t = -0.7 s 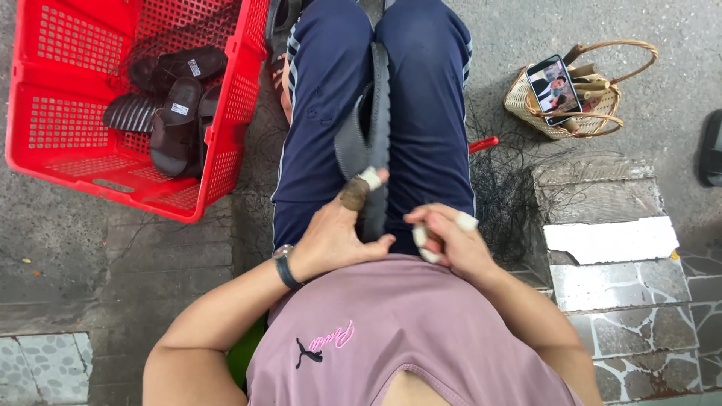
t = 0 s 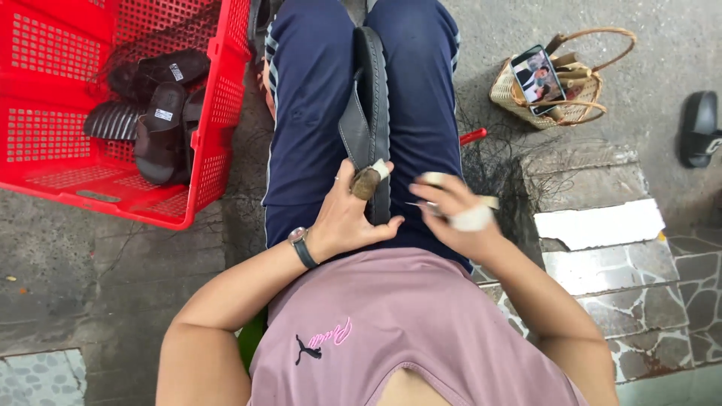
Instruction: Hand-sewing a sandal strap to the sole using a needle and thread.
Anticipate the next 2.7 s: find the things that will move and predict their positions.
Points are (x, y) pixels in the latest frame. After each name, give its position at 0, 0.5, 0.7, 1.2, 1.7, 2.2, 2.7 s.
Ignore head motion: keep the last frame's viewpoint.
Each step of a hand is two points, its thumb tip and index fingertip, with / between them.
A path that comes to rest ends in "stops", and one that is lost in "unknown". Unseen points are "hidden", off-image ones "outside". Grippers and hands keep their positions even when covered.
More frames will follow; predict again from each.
sewing awl needle: (430, 206) (438, 225) (422, 205) (427, 200) (419, 200) (428, 195) (428, 197)
left hand: (398, 218)/(391, 163) (405, 221)/(398, 163) (408, 224)/(392, 157) (408, 224)/(397, 148) (409, 228)/(407, 156) (412, 222)/(402, 170) (410, 226)/(398, 167)
right hand: (421, 208)/(416, 190) (422, 227)/(412, 208) (423, 207)/(402, 194) (435, 206)/(409, 189) (418, 203)/(409, 193) (426, 209)/(420, 191) (431, 206)/(409, 192)

